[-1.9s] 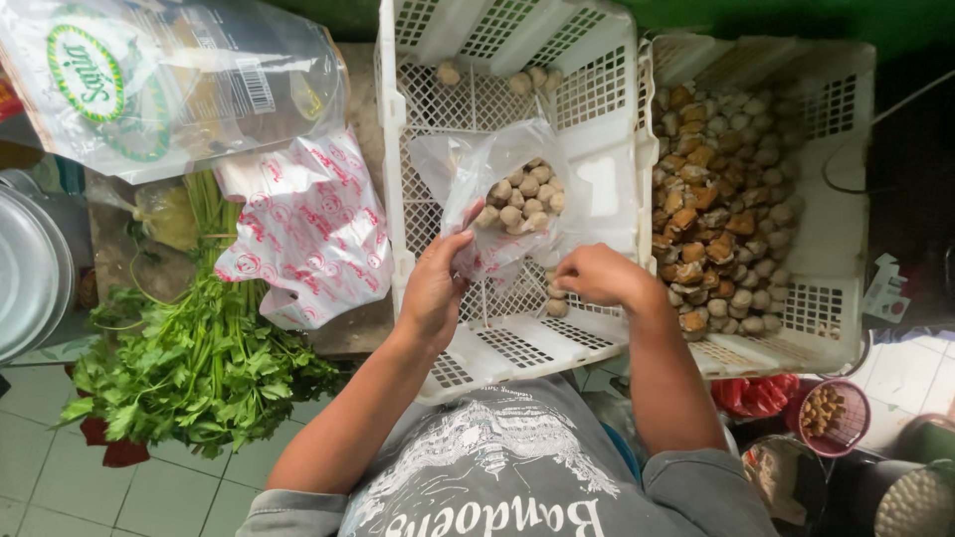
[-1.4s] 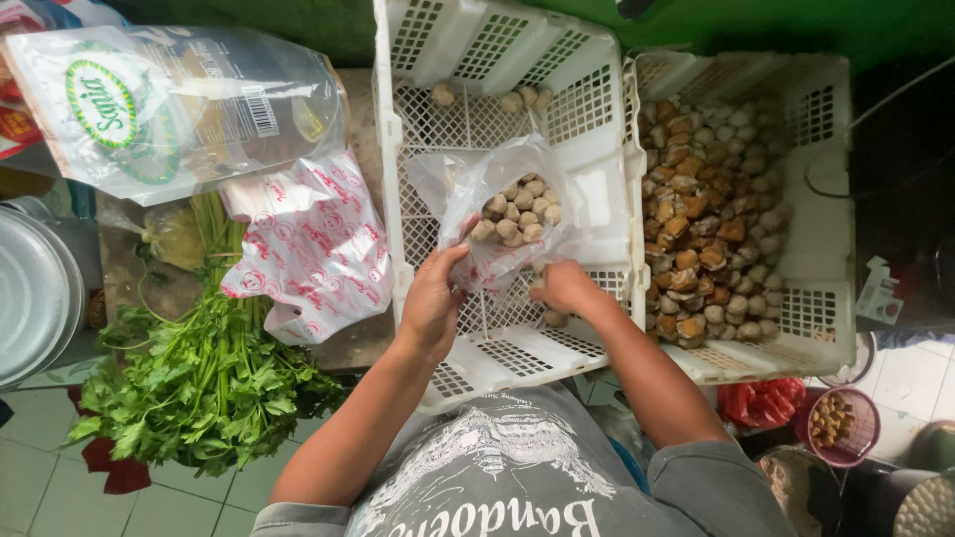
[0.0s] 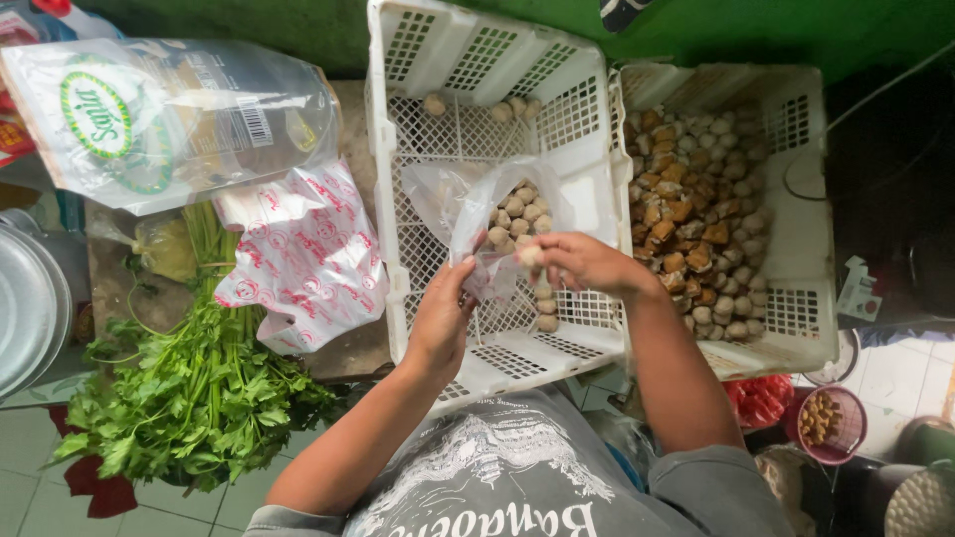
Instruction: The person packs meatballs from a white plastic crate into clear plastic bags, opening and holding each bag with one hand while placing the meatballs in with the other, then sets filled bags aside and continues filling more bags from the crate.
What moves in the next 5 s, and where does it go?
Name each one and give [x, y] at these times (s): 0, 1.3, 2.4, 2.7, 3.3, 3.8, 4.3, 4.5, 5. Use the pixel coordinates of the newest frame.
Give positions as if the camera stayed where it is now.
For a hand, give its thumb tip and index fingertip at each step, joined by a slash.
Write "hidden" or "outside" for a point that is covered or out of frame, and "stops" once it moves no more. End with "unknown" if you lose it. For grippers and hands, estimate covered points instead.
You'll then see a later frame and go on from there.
pale round meatball: [548, 322] [548, 322] [548, 322] [541, 313] [528, 292] hidden hidden hidden hidden
left hand: [466, 262]/[480, 238] [446, 257]/[460, 234] [434, 257]/[447, 229] [436, 254]/[443, 228] [436, 254]/[451, 245] [438, 254]/[451, 238] [435, 259]/[449, 244] [440, 257]/[453, 253] [447, 248]/[459, 222]
right hand: [531, 262]/[515, 258] [534, 279]/[544, 272] [530, 306]/[527, 313] [537, 332]/[527, 311] [526, 285]/[514, 292] [496, 196]/[496, 238] [505, 255]/[523, 283] [511, 297]/[527, 302] [507, 283]/[508, 271]

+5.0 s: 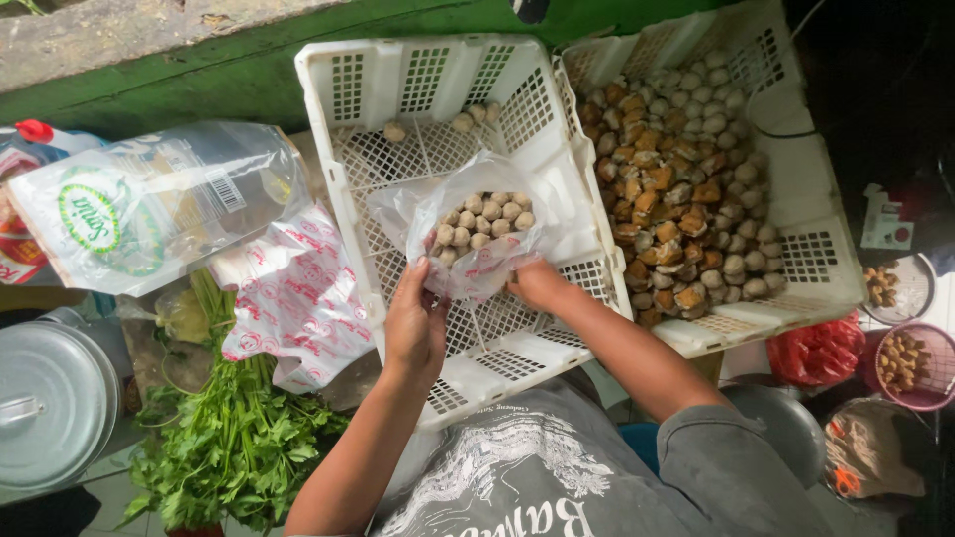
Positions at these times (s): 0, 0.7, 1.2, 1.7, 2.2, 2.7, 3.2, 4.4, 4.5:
clear plastic bag: [469, 227] [462, 234] [474, 225] [481, 214] [488, 271] [496, 334] [498, 333] [483, 333] [487, 334]
left hand: [420, 264]/[431, 237] [405, 265]/[421, 239] [446, 249]/[423, 226] [428, 196]/[424, 189] [398, 273]/[435, 262] [479, 401]/[477, 384] [451, 330]/[473, 310] [433, 334]/[453, 311] [430, 339]/[450, 317]
right hand: [508, 283]/[506, 271] [499, 291]/[519, 292] [543, 324]/[537, 305] [523, 216]/[544, 177] [615, 236]/[603, 248] [583, 330]/[571, 315] [500, 246]/[497, 217] [531, 362]/[534, 342] [548, 336]/[543, 331]

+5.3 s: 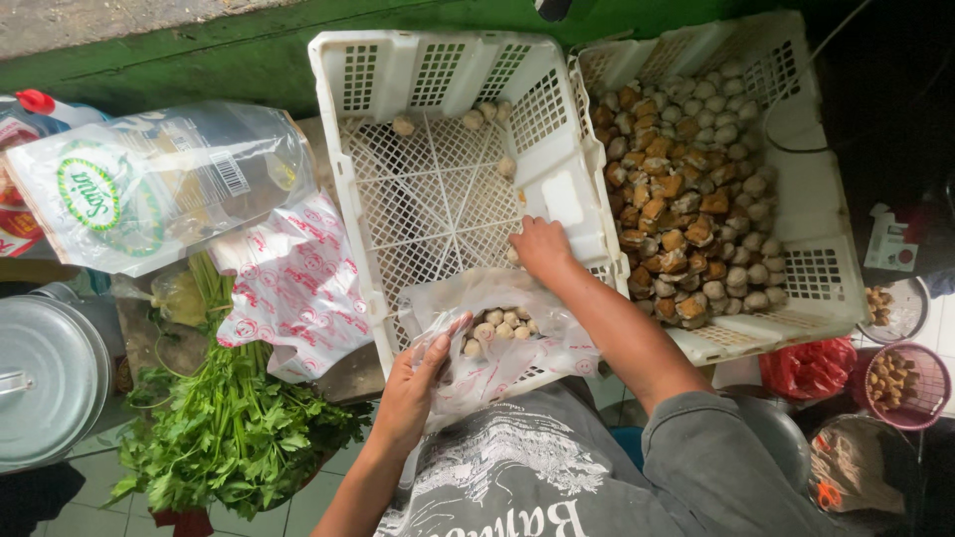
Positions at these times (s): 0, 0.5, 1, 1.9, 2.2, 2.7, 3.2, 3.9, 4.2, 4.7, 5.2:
clear plastic bag: [495, 340] [477, 329] [482, 335] [486, 345] [495, 344] [483, 341] [495, 337] [486, 324] [485, 314] [475, 310] [487, 303]
pale round meatball: [506, 167] [506, 167] [506, 167] [506, 167] [506, 167] [506, 167] [506, 167] [506, 167] [523, 174] [560, 190] hidden
handful of meatballs: [515, 254] [498, 335] hidden hidden hidden hidden hidden hidden hidden hidden hidden
handful of meatballs: hidden [527, 249] [527, 249] [512, 247] [514, 239] [508, 355] [487, 351] hidden hidden hidden hidden
left hand: [447, 340]/[467, 321] [453, 337]/[470, 312] [445, 353]/[465, 330] [438, 387]/[459, 364] [437, 374]/[459, 350] [441, 362]/[455, 329] [436, 367]/[451, 336] [450, 353]/[470, 321] [480, 377]/[507, 348] [475, 377]/[488, 339] [441, 327]/[464, 321]
right hand: [525, 247]/[518, 241] [490, 369]/[491, 336] [507, 341]/[497, 326] [496, 264]/[510, 236] [507, 238]/[506, 225] [537, 354]/[496, 334] [494, 350]/[470, 346] [514, 190]/[506, 192] [505, 193]/[487, 158] [566, 190]/[544, 204] [531, 298]/[549, 297]

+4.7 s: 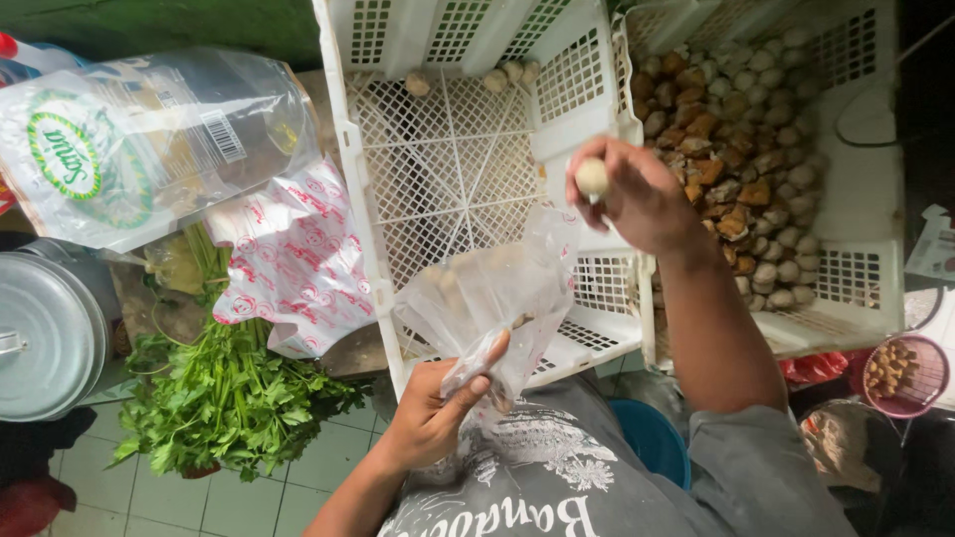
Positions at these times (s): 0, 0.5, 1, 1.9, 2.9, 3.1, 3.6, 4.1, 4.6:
clear plastic bag: [489, 306] [501, 293] [512, 284] [503, 283] stops
pale round meatball: [494, 81] [494, 81] [494, 81] [498, 139] hidden hidden hidden hidden hidden
pale round meatball: [513, 72] [513, 72] [513, 72] [513, 72] [513, 72] [514, 87] [517, 125] hidden hidden
left hand: [485, 379]/[501, 337] [451, 320]/[476, 313] [529, 365]/[532, 355] [461, 332]/[475, 301] [436, 316]/[457, 288] [441, 327]/[462, 298] [442, 318]/[461, 286] [444, 311]/[460, 278] [458, 337]/[487, 304]
right hand: [599, 179]/[572, 191] [547, 289]/[565, 287] [499, 101]/[510, 56] [496, 153]/[493, 120] [513, 153]/[515, 145] [522, 131]/[524, 88] [527, 141]/[526, 137] [546, 320]/[555, 291] [517, 118]/[516, 94]

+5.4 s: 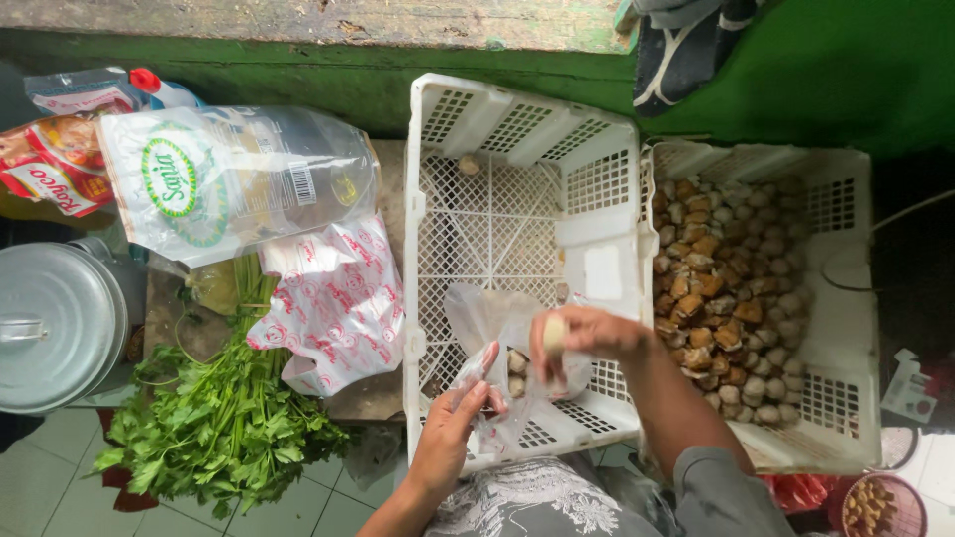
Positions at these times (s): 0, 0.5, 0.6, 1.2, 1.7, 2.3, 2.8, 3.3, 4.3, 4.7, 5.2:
clear plastic bag: [507, 351] [514, 359] [514, 361] [512, 359] [513, 358] [567, 386] [522, 366] [513, 369] [515, 369] [519, 365] [519, 354]
pale round meatball: [469, 164] [469, 164] [469, 164] [500, 189] [517, 406] hidden hidden hidden hidden hidden hidden
left hand: [481, 389]/[494, 354] [471, 411]/[486, 374] [473, 416]/[489, 380] [474, 414]/[488, 378] [492, 405]/[506, 366] [536, 395]/[553, 337] [475, 419]/[477, 412] [474, 416]/[486, 371] [470, 410]/[483, 368] [473, 410]/[485, 368] [498, 409]/[513, 379]
right hand: [555, 337]/[534, 347] [519, 270]/[509, 265] [506, 218]/[502, 211] [496, 189]/[500, 173] [529, 389]/[507, 399] [594, 454]/[602, 445] [748, 364]/[750, 364] [728, 382]/[758, 379] [770, 353]/[781, 345] [743, 367]/[794, 362] [523, 393]/[527, 371]

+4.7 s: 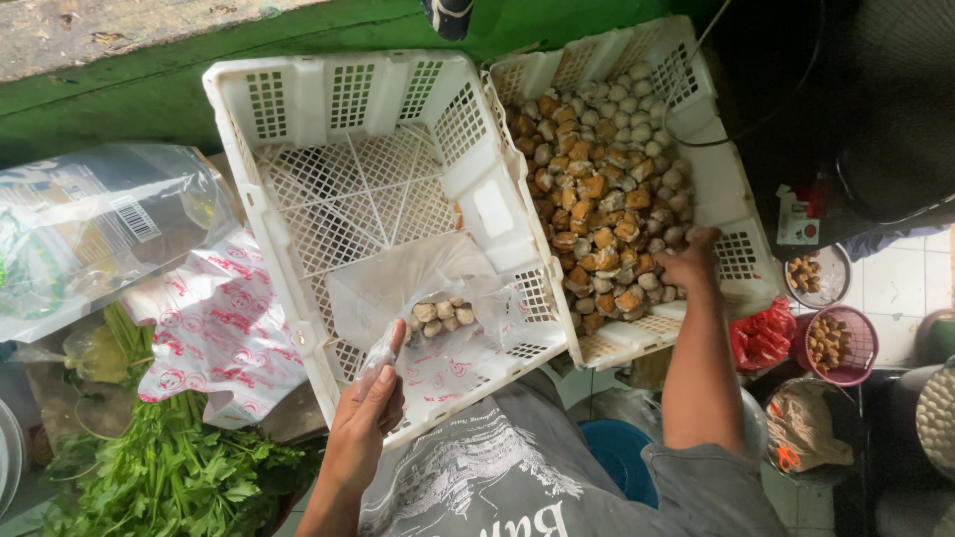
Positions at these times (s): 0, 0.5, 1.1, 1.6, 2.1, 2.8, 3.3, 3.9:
pale round meatball: hidden hidden [664, 250] [578, 278] hidden hidden hidden hidden
left hand: [388, 370]/[396, 329] [412, 360]/[427, 329] [393, 365]/[400, 323] [410, 367]/[419, 325] [382, 373]/[391, 332] [382, 368]/[390, 330] [392, 372]/[403, 330] [390, 374]/[399, 334]
right hand: [657, 249]/[698, 228] [437, 338]/[438, 317] [649, 245]/[667, 231] [599, 266]/[583, 266] [636, 232]/[638, 227] [654, 263]/[672, 249] [631, 282]/[649, 275] [556, 304]/[554, 297]

